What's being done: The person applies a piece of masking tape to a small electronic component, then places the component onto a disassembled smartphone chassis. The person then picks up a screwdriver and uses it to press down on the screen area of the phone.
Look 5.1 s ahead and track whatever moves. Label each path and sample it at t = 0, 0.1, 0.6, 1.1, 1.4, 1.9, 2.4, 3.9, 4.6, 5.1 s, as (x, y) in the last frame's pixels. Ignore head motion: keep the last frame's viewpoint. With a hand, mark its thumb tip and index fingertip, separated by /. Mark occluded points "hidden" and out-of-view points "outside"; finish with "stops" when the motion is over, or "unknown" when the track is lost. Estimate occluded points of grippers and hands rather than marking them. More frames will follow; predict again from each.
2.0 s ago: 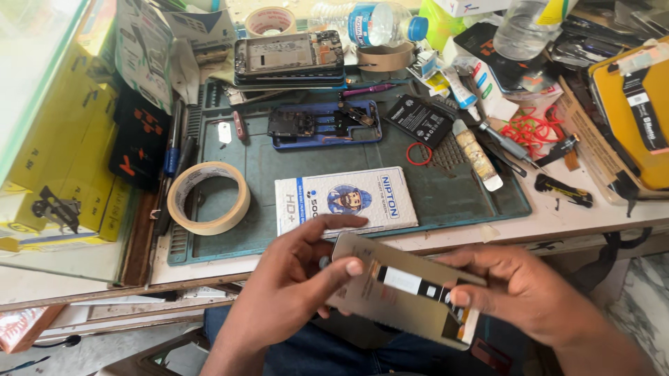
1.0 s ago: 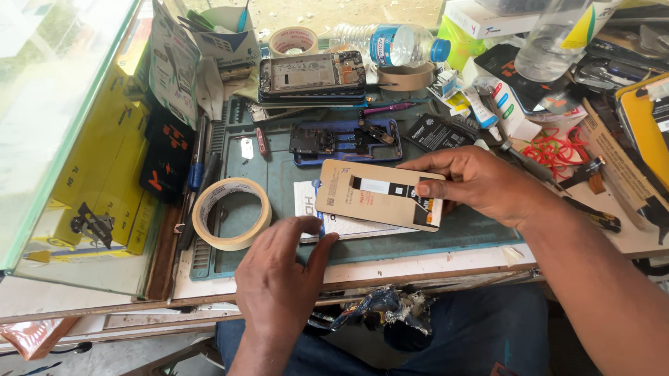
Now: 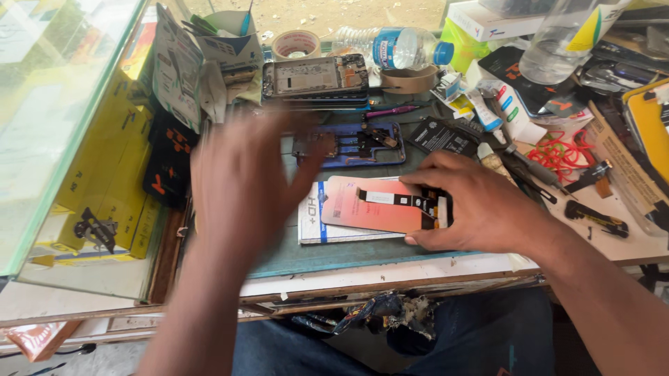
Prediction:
replacement phone screen with silver back and flex cable: (385, 206) (387, 207) (413, 180) (415, 152) (386, 116) (325, 78) (332, 81) stops
disassembled grey smartphone chassis: (315, 77) (315, 77) (315, 77) (305, 65) (301, 29) (297, 34) (303, 42) (421, 249) (421, 252) (425, 248)
left hand: (323, 152)/(302, 131) (319, 109)/(295, 63) (303, 110)/(301, 52) (286, 95)/(282, 45) (289, 68)/(271, 18) (283, 75)/(265, 20) (293, 82)/(277, 29) (361, 255)/(368, 213) (339, 252)/(361, 224) (365, 278)/(365, 223)
right hand: (408, 244)/(405, 179) (411, 244)/(407, 183) (440, 224)/(434, 163) (443, 196)/(436, 144) (409, 159)/(417, 111) (335, 108)/(363, 84) (337, 109)/(363, 78) (490, 240)/(466, 222) (488, 245)/(465, 225) (489, 243)/(470, 220)

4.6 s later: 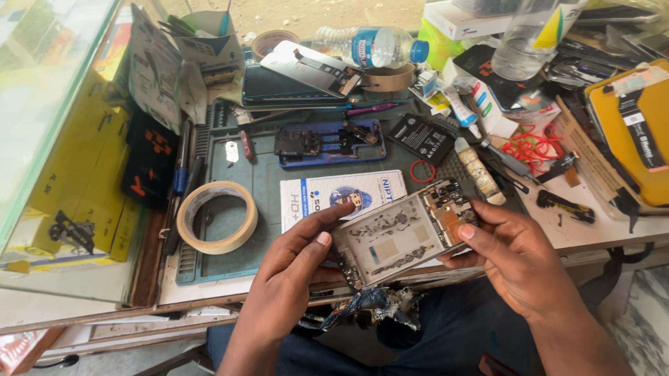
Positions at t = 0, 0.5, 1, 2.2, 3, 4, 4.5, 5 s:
disassembled grey smartphone chassis: (403, 234) (407, 230) (425, 247) (422, 346) (422, 348) (428, 353) (425, 349) (423, 352)
left hand: (324, 235)/(346, 209) (350, 261)/(350, 209) (436, 320)/(418, 212) (404, 317)/(414, 316) (419, 334)/(413, 312) (428, 342)/(423, 319) (425, 336)/(421, 321) (423, 334)/(420, 327)
right hand: (468, 226)/(446, 210) (469, 225)/(451, 205) (468, 248)/(450, 215) (446, 321)/(428, 290) (449, 323)/(445, 296) (456, 315)/(445, 303) (456, 310)/(444, 295) (450, 325)/(438, 310)

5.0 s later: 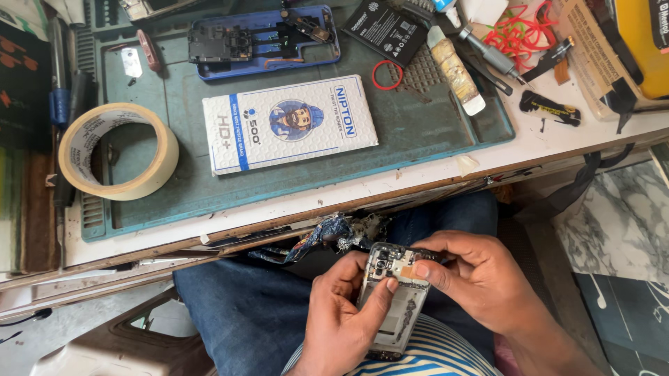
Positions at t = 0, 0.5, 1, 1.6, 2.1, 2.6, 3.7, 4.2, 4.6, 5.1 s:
disassembled grey smartphone chassis: (393, 300) (388, 298) (390, 297) (390, 294) (387, 290) (383, 287) (391, 290) stops
left hand: (393, 283)/(390, 274) (386, 277)/(383, 266) (385, 275)/(385, 257) (380, 269)/(384, 253) (376, 263)/(380, 246) (373, 260)/(376, 247) (380, 263)/(382, 246) (375, 260)/(376, 244) (377, 262)/(377, 243) (379, 265)/(380, 250)
right hand: (424, 269)/(411, 253) (421, 267)/(406, 249) (424, 264)/(406, 239) (426, 273)/(406, 233) (418, 294)/(407, 228) (416, 304)/(408, 262) (427, 301)/(410, 296) (422, 326)/(414, 325) (420, 323)/(416, 322) (422, 313)/(421, 324)

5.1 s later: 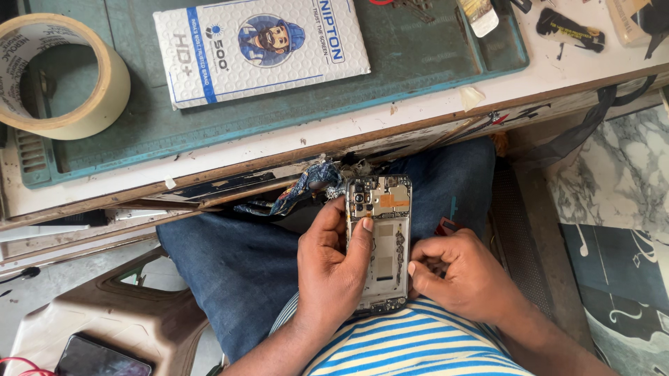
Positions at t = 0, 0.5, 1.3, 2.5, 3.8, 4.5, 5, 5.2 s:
disassembled grey smartphone chassis: (378, 245) (382, 248) (389, 258) (389, 255) (393, 248) (385, 174) outside (246, 6)
left hand: (368, 222)/(370, 206) (373, 226)/(376, 207) (384, 234)/(388, 216) (424, 267)/(390, 217) (341, 186)/(357, 177) (304, 115)/(302, 87) outside (175, 8)/outside
right hand: (411, 271)/(409, 281) (412, 265)/(408, 264) (420, 242)/(415, 232) (430, 234)/(420, 237) (424, 257)/(401, 235) (441, 193)/(421, 160) outside (326, 42)/(308, 5)

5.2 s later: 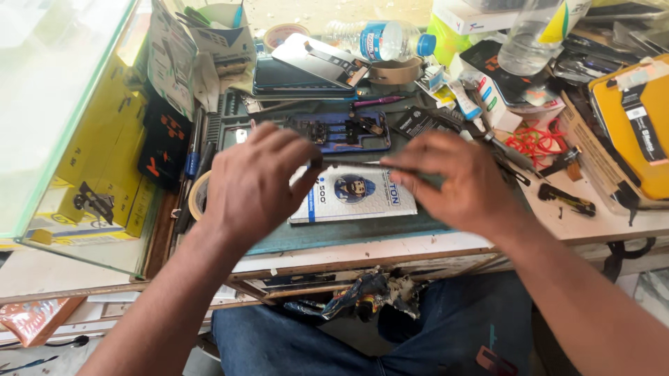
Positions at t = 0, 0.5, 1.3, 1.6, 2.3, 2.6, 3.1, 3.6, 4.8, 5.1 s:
disassembled grey smartphone chassis: (350, 164) (366, 194) (368, 196) (367, 196) (374, 194) (374, 194) (374, 194) (374, 194) (371, 193) (362, 198)
thin metal screwdriver tool: hidden hidden hidden hidden (528, 173) (486, 182) (466, 171) (455, 164) (404, 162) (345, 163)
left hand: (322, 167)/(310, 159) (314, 216)/(306, 205) (322, 232)/(310, 212) (319, 230)/(310, 198) (270, 210)/(257, 178) (271, 211)/(260, 182) (321, 243)/(315, 206) (341, 228)/(334, 145) (369, 270)/(342, 200) (374, 266)/(341, 198)
right hand: (393, 184)/(385, 167) (387, 221)/(381, 205) (391, 228)/(384, 210) (393, 229)/(391, 211) (543, 166)/(538, 170) (472, 181)/(472, 173) (456, 178)/(463, 171) (448, 171)/(447, 147) (386, 169)/(380, 149) (332, 170)/(333, 165)

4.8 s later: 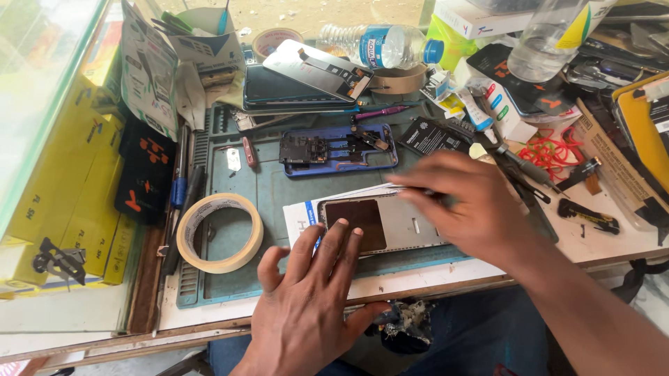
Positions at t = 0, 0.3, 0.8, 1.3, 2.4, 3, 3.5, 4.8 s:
thin metal screwdriver tool: (420, 192) (352, 192) (349, 199) (347, 209) (370, 198) (380, 189) (366, 204) (356, 210)
left hand: (384, 312)/(350, 233) (389, 308)/(349, 232) (386, 309)/(347, 230) (388, 310)/(346, 232) (390, 317)/(348, 237) (375, 318)/(341, 247) (376, 327)/(340, 245) (374, 325)/(340, 246)
right hand: (400, 200)/(393, 178) (338, 201)/(338, 194) (333, 207)/(338, 201) (329, 215)/(329, 207) (341, 199)/(343, 190) (355, 187)/(352, 176) (348, 211)/(348, 200) (337, 214)/(339, 205)

